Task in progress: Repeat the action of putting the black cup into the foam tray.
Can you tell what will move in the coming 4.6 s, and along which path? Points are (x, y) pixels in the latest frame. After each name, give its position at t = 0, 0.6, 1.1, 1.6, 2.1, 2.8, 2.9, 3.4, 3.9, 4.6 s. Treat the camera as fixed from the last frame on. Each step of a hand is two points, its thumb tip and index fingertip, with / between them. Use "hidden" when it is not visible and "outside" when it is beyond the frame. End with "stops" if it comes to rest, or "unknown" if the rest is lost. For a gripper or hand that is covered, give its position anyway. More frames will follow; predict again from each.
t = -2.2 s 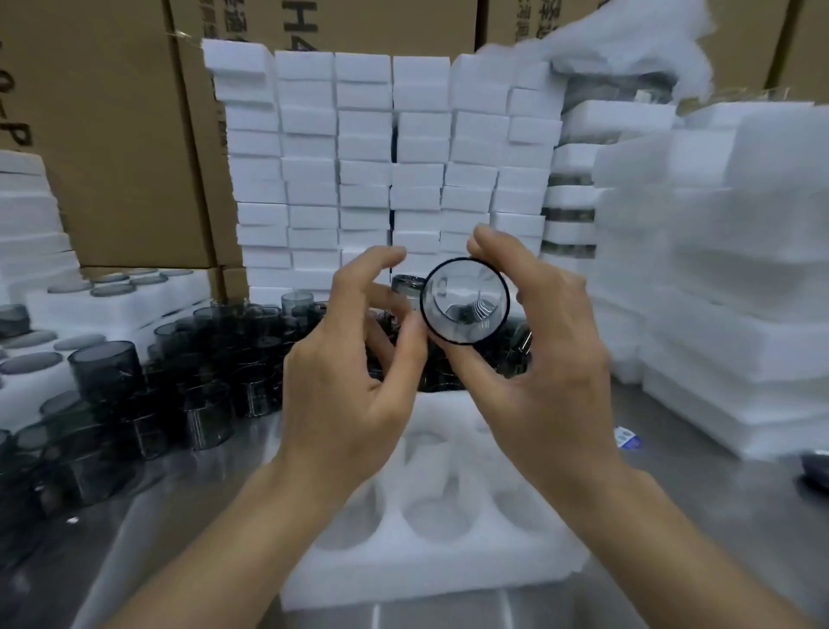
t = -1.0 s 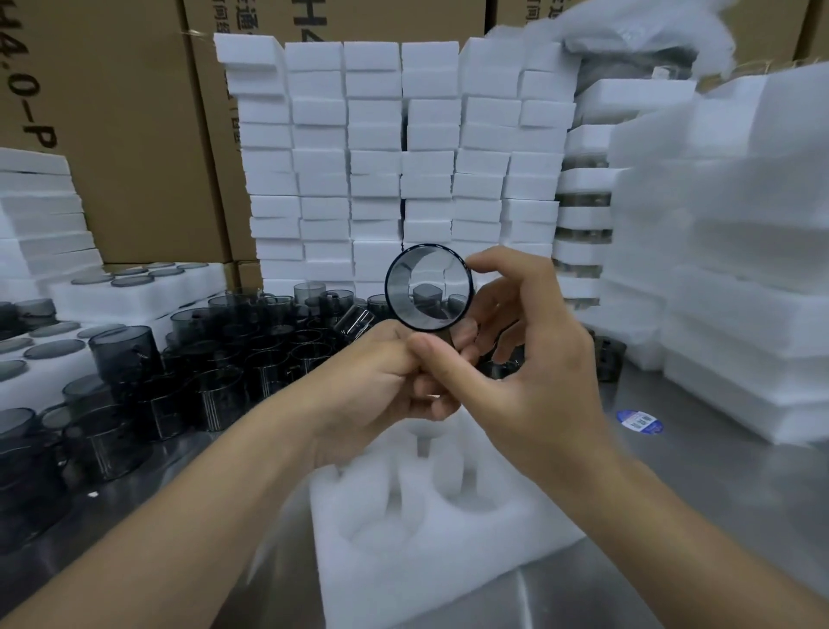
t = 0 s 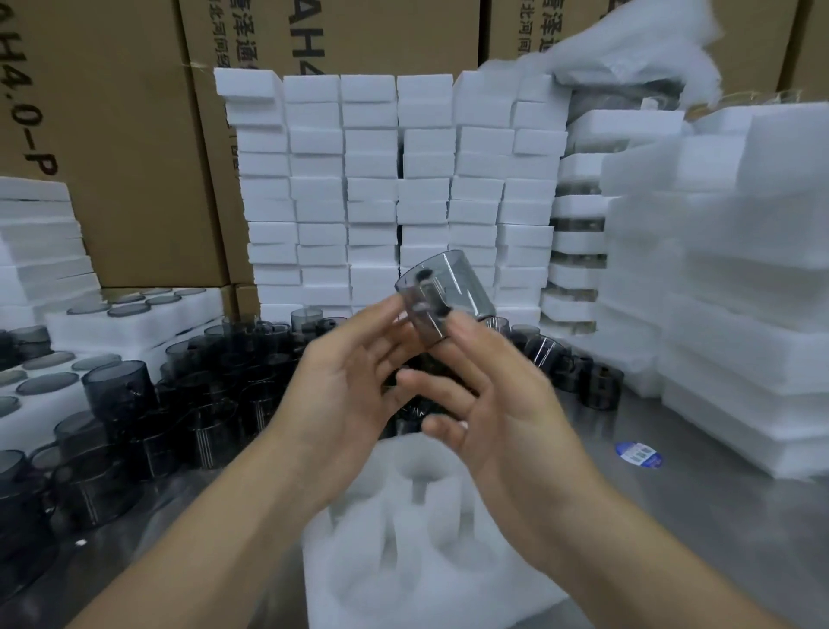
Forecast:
smoky black glass cup: (444, 296) (448, 298) (434, 305) (412, 325) (455, 377) (493, 430) (496, 437) (488, 438) stops
left hand: (398, 301)/(438, 302) (423, 287)/(470, 306) (387, 294)/(431, 284) (405, 297)/(415, 303) (461, 399)/(446, 345) (463, 443)/(480, 447) (468, 448)/(485, 455) (389, 348)/(413, 351) (356, 377)/(373, 372) (376, 409)/(373, 425)
right hand: (446, 325)/(419, 326) (471, 299)/(397, 347) (468, 305)/(402, 342) (466, 319)/(437, 348) (458, 361)/(455, 349) (471, 408)/(441, 382) (477, 410)/(441, 391) (428, 429)/(432, 376) (431, 445)/(429, 394) (435, 434)/(438, 417)

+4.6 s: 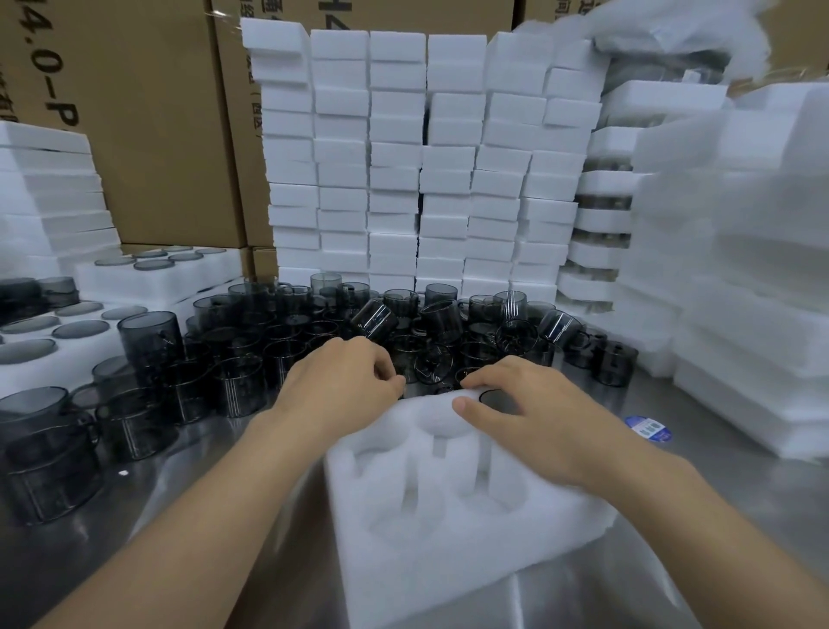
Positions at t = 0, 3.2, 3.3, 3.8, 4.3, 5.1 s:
white foam tray: (460, 506) (460, 506) (460, 506) (460, 506) (460, 506) (476, 516)
smoky black glass cup: hidden (435, 331) (438, 339) (481, 411) (497, 461) (519, 463)
left hand: (397, 371)/(393, 386) (457, 264)/(442, 300) (462, 279)/(439, 316) (532, 387)/(495, 387) (566, 432)/(459, 412) (555, 457)/(506, 423)
right hand: (457, 395)/(457, 382) (493, 285)/(468, 312) (477, 308)/(467, 326) (545, 293)/(521, 329) (538, 314)/(525, 339) (485, 367)/(474, 376)

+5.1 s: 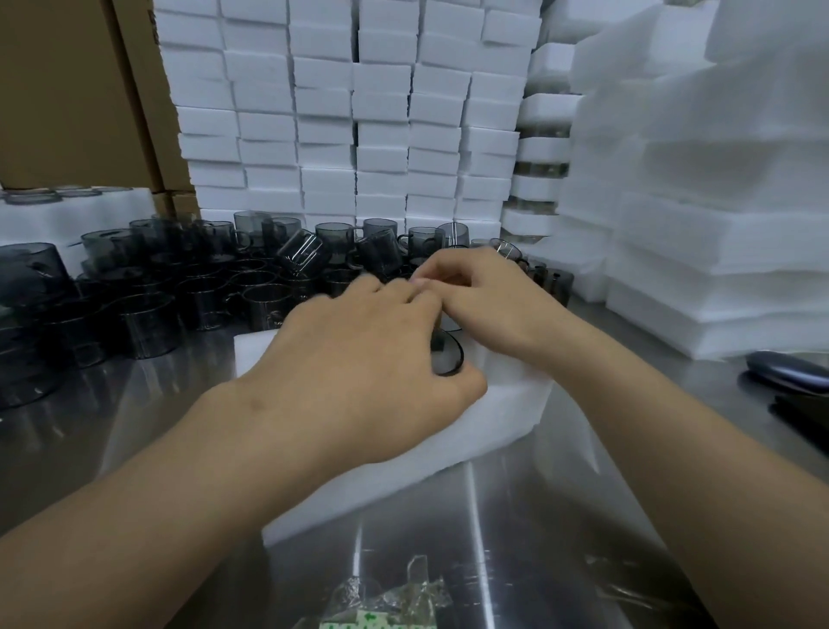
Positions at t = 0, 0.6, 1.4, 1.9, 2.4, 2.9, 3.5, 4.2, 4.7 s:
white foam tray: (402, 421) (413, 416) (407, 400) (398, 404) stops
smoky black glass cup: (438, 354) (431, 368) (409, 390) stops
smoky black glass cup: hidden hidden hidden (499, 307) (445, 249) (390, 200) (388, 178) (384, 174) (414, 141)
left hand: (479, 352)/(433, 329) (481, 367)/(446, 348) (386, 308)/(385, 317) (389, 304)/(388, 323) (401, 286)/(390, 244) (391, 249)/(377, 148) (393, 230)/(370, 150) (346, 147)/(411, 214) (344, 164)/(386, 171)
right hand: (417, 282)/(405, 294) (435, 301)/(439, 323) (505, 314)/(487, 273) (468, 323)/(463, 315) (440, 237)/(444, 236) (382, 246)/(417, 150) (393, 234)/(421, 144) (391, 245)/(417, 138) (390, 198)/(448, 151)

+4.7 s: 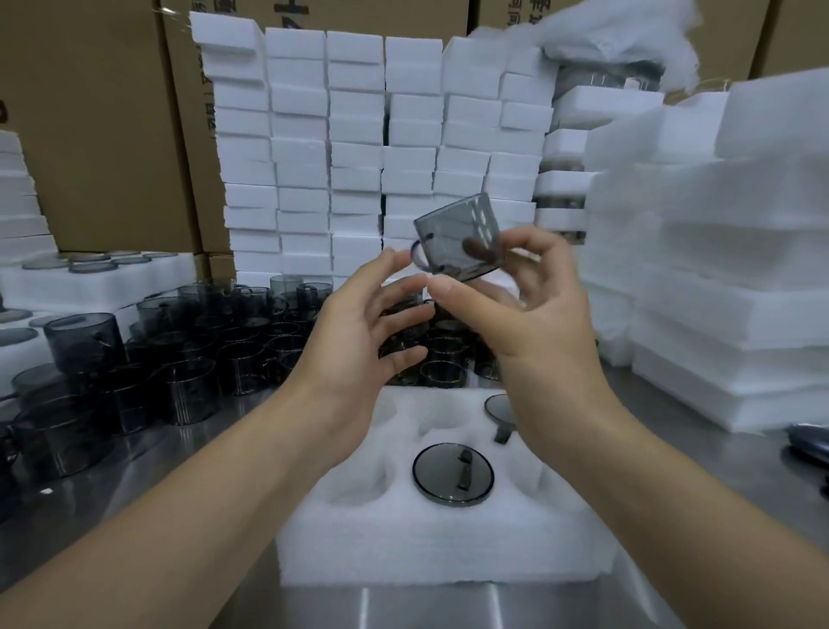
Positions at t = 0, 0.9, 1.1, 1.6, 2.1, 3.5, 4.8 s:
smoky black glass cup: (459, 239) (428, 252) (432, 250) (420, 264) (432, 322) (444, 382) hidden
left hand: (392, 255)/(426, 257) (402, 247)/(436, 264) (390, 233)/(429, 251) (413, 251)/(434, 271) (473, 343)/(436, 296) (436, 357)/(418, 351) (304, 295)/(304, 299)
right hand: (437, 289)/(488, 246) (452, 273)/(414, 276) (467, 258)/(403, 288) (454, 266)/(398, 306) (433, 302)/(437, 296) (431, 355)/(427, 328) (373, 391)/(383, 345)

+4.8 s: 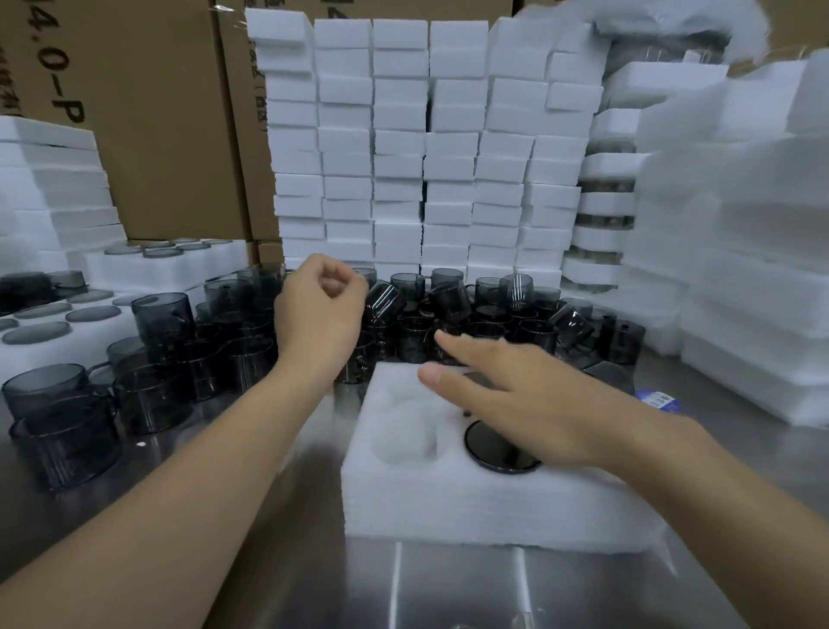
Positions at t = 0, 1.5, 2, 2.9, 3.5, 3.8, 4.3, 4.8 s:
smoky black glass cup: hidden (455, 251) (464, 238) (536, 206) (489, 238) (475, 263) (464, 299) (458, 322)
left hand: (355, 277)/(356, 280) (464, 282)/(434, 208) (433, 218)/(457, 246) (448, 221)/(481, 225) (472, 215)/(501, 230) (479, 228)/(486, 246) (496, 260)/(464, 289) (447, 233)/(460, 278)
right hand: (429, 363)/(431, 324) (486, 299)/(486, 223) (467, 318)/(491, 211) (527, 237)/(561, 222) (523, 233)/(454, 278) (502, 243)/(475, 265) (465, 318)/(463, 281) (454, 347)/(458, 288)

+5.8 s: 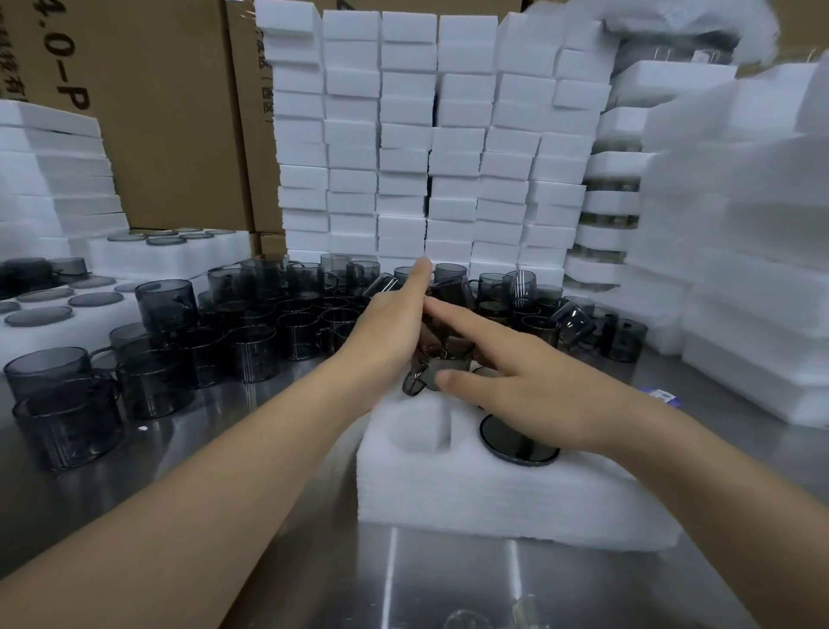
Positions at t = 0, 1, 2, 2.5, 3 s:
smoky black glass cup: (440, 363) (429, 379) (422, 383) (430, 376) (430, 376)
left hand: (425, 257)/(445, 325) (449, 335)/(455, 339) (449, 338)/(447, 321) (385, 311)/(386, 274) (402, 330)/(404, 309)
right hand: (431, 376)/(405, 289) (434, 368)/(438, 376) (429, 373)/(449, 375) (455, 333)/(464, 355) (459, 343)/(463, 362)

